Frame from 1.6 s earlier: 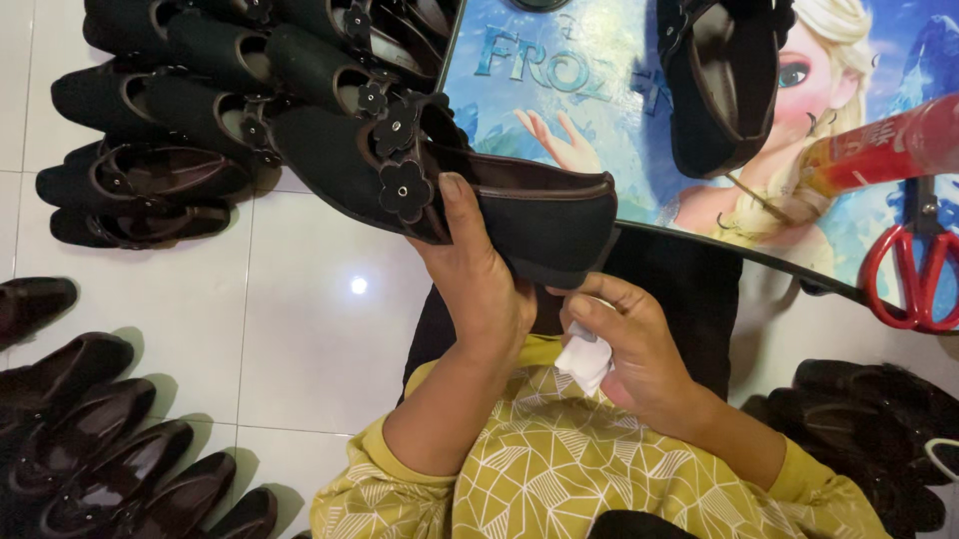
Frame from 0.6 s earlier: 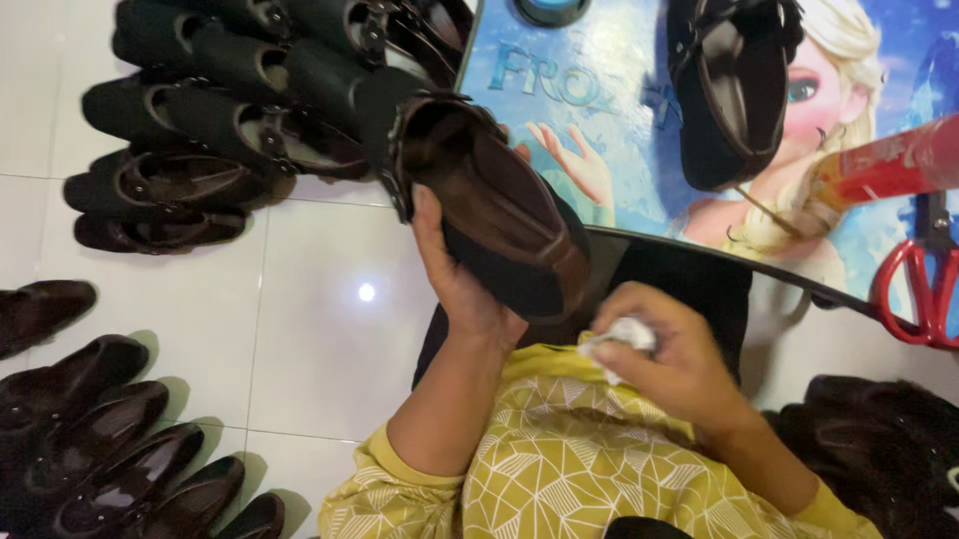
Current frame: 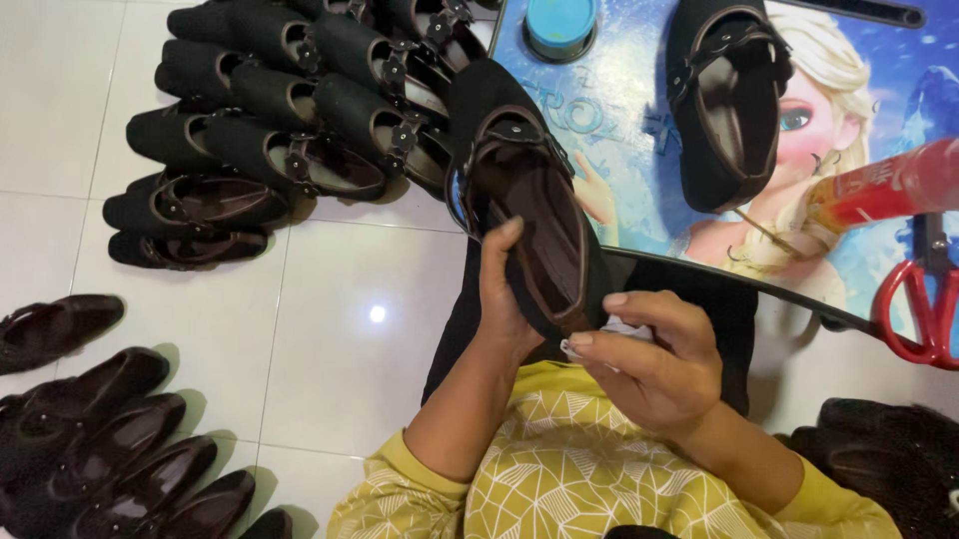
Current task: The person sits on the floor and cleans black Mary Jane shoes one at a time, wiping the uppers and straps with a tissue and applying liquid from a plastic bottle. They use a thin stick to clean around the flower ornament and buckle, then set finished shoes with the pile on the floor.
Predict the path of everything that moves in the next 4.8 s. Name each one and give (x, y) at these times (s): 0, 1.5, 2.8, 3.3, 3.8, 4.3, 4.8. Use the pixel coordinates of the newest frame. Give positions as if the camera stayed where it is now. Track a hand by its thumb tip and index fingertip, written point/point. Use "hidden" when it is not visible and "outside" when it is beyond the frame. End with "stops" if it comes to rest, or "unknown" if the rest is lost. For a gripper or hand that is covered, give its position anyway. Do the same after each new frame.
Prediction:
black Mary Jane shoe with flower strap: (524, 202) (588, 273) (497, 224) (506, 188) (518, 179) (478, 190) (473, 197)
white tissue: (614, 335) (647, 296) hidden hidden hidden hidden outside
plastic bottle with red label and yellow cap: (893, 184) (893, 184) (908, 180) (906, 188) (899, 201) (876, 257) outside
left hand: (511, 218)/(564, 195) (594, 169)/(541, 124) (483, 222)/(473, 171) (477, 195)/(452, 160) (551, 245)/(514, 226) (509, 232)/(467, 234) (465, 245)/(460, 236)
right hand: (575, 342)/(586, 337) (630, 264)/(650, 256) outside outside outside outside outside

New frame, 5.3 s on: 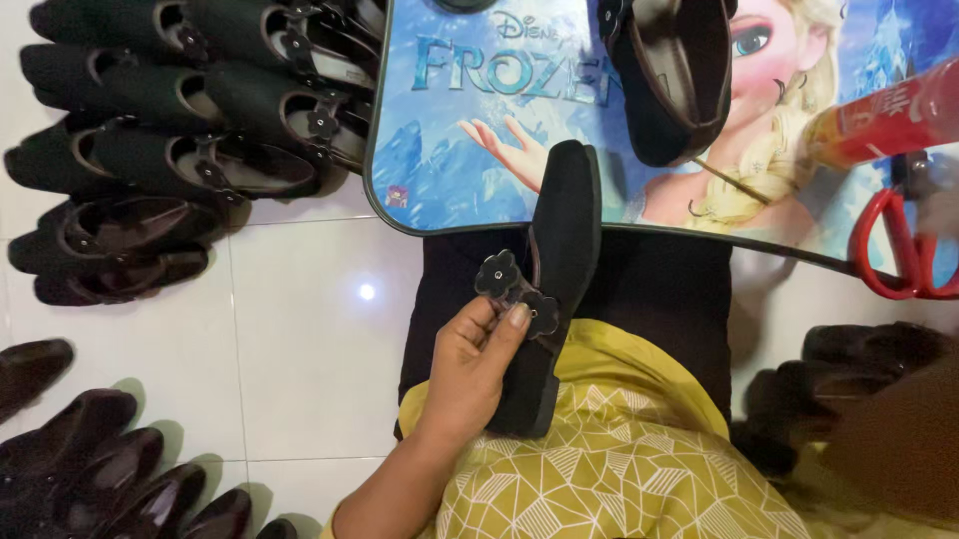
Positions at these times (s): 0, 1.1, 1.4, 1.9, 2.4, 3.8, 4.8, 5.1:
black Mary Jane shoe with flower strap: (548, 287) (582, 271) (585, 273) (586, 277) (589, 282) (598, 278) (615, 301) (614, 301)
white tissue: hidden (604, 350) (607, 349) (608, 366) (612, 352) (639, 357) (659, 350) (664, 348)
left hand: (523, 312)/(537, 307) (563, 319)/(572, 321) (563, 317)/(572, 320) (560, 312)/(571, 320) (577, 332)/(583, 335) (598, 357)/(588, 346) (614, 386)/(603, 362) (609, 379)/(596, 366)
right hand: (879, 267)/(926, 248) (599, 327)/(600, 311) (602, 330)/(606, 316) (600, 341)/(602, 329) (604, 328)/(607, 314) (633, 346)/(631, 329) (621, 369)/(610, 343) (659, 333)/(662, 321)

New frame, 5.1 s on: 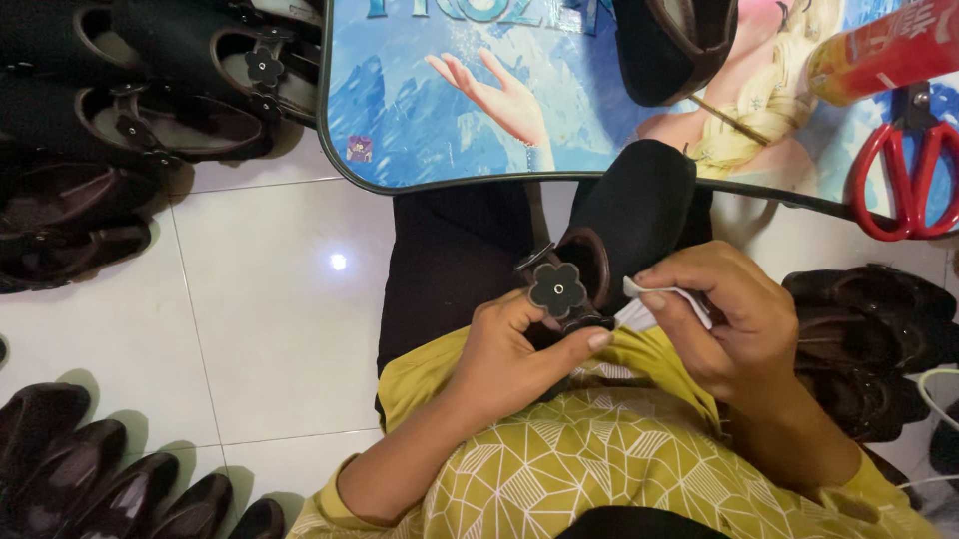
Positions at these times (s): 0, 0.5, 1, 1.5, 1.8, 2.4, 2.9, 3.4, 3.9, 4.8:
black Mary Jane shoe with flower strap: (602, 258) (593, 256) (589, 257) (590, 256) (593, 254) (592, 251) (596, 256) (604, 260) (591, 260) (565, 265)
white tissue: (656, 304) (640, 306) (640, 331) (635, 340) (626, 352) (615, 322) (625, 347) (630, 350) (599, 326) (614, 337)
left hand: (600, 339)/(585, 326) (575, 308)/(573, 321) (569, 308)/(568, 323) (563, 309)/(566, 320) (579, 316)/(577, 322) (582, 325)/(575, 317) (583, 335)/(581, 327) (589, 342)/(585, 330) (581, 337)/(577, 329) (562, 345)/(566, 303)
right hand: (650, 289)/(654, 277) (633, 297)/(639, 285) (618, 325)/(616, 307) (615, 341)/(609, 322) (604, 355)/(597, 332) (601, 321)/(598, 297) (610, 327)/(602, 308) (617, 331)/(608, 311) (637, 335)/(617, 312) (602, 329)/(602, 313)

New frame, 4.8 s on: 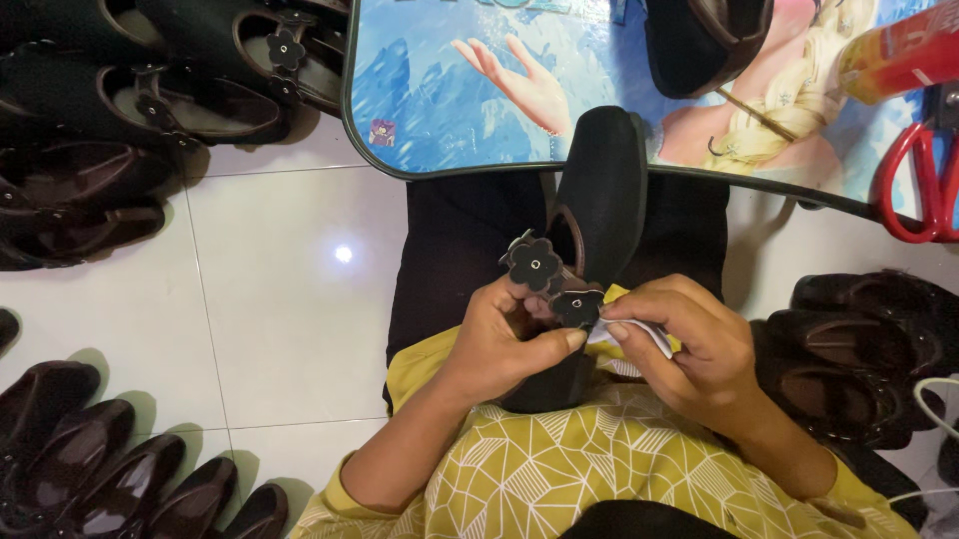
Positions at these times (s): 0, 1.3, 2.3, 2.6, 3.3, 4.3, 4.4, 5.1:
black Mary Jane shoe with flower strap: (581, 258) (423, 216) (498, 134) (506, 125) (571, 129) (468, 178) (478, 193) (487, 201)
white tissue: (629, 331) outside hidden hidden hidden (592, 243) (575, 233) (569, 250)
plastic bottle with red label and yellow cap: (904, 57) outside hidden hidden outside (877, 62) stops
left hand: (575, 338)/(581, 296) (405, 251)/(412, 220) (489, 160)/(509, 146) (587, 178)/(541, 120) (639, 63)/(602, 49) (441, 210)/(463, 209) (448, 216)/(462, 252) (513, 233)/(503, 220)
right hand: (617, 323)/(618, 307) outside unknown

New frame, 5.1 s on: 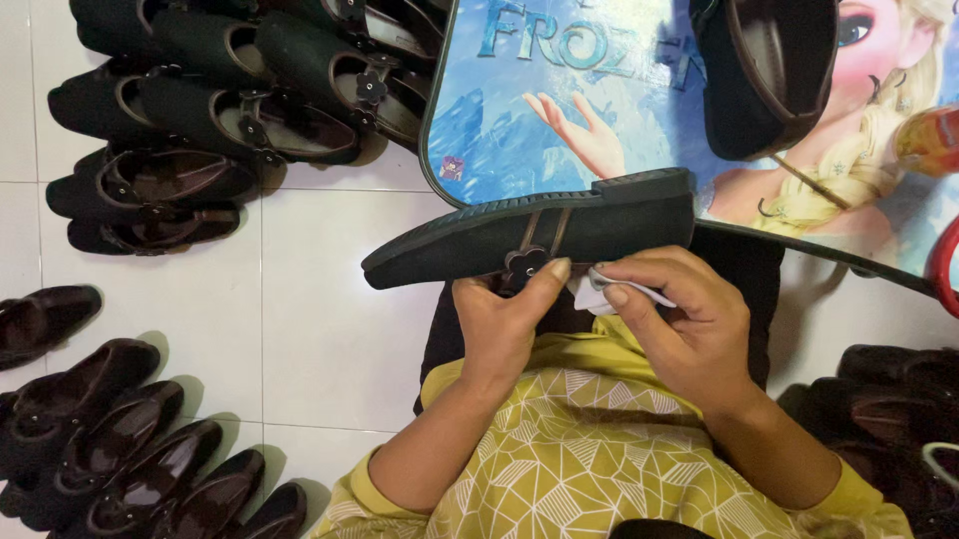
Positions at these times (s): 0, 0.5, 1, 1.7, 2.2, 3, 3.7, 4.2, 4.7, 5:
black Mary Jane shoe with flower strap: (536, 237) (537, 234) (538, 235) (537, 237) (545, 240) (556, 237) (556, 237) (564, 242) stops
white tissue: (611, 290) (596, 277) (595, 279) (580, 292) (576, 289) (610, 301) (607, 302) (608, 294) (613, 290) (594, 310)
left hand: (558, 269)/(549, 256) (525, 255)/(535, 245) (547, 270)/(544, 253) (553, 269)/(557, 270) (557, 279)/(563, 277) (547, 274)/(568, 272) (540, 271)/(570, 275) (573, 288)/(583, 295) (565, 276)/(582, 291) (546, 271)/(568, 283)
right hand: (614, 287)/(610, 269) (587, 271)/(585, 249) (588, 268)/(590, 245) (594, 270)/(559, 247) (596, 271)/(569, 253) (608, 281)/(607, 264) (594, 275)/(593, 260) (588, 271)/(590, 253) (596, 259)/(603, 248) (577, 285)/(578, 271)

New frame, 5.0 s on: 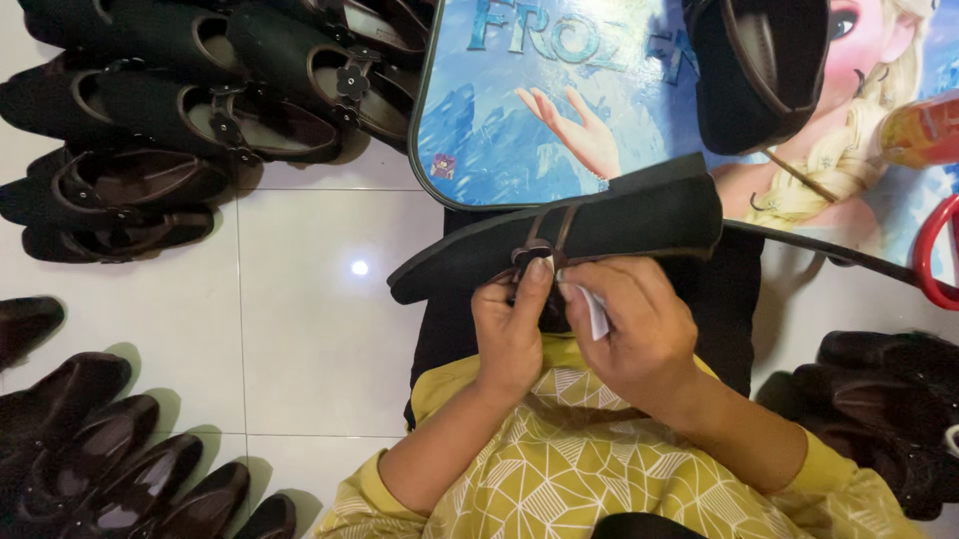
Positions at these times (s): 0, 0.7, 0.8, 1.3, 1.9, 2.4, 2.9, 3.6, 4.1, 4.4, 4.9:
black Mary Jane shoe with flower strap: (557, 234) (557, 235) (558, 231) (559, 230) (567, 237) (574, 243) (573, 242) (564, 239) (560, 236) (563, 229) (561, 206)
white tissue: (592, 308) (600, 303) (585, 305) (609, 294) (581, 276) (614, 338) (602, 278) (644, 283) (638, 275) (629, 272) (617, 259)
left hand: (539, 269)/(562, 281) (542, 267)/(565, 281) (537, 264)/(560, 276) (527, 250)/(565, 255) (527, 243)/(550, 287) (569, 267)/(583, 310) (567, 265)/(589, 299) (546, 251)/(563, 298) (577, 264)/(587, 258) (538, 244)/(571, 245) (513, 201)/(578, 188)
right hand: (573, 283)/(575, 269) (577, 275)/(581, 259) (567, 276)/(572, 263) (596, 270)/(606, 258) (587, 290)/(576, 270) (600, 296)/(598, 279) (610, 295)/(601, 275) (650, 281)/(646, 263) (644, 253)/(647, 236) (632, 257)/(626, 243) (625, 247)/(630, 232)

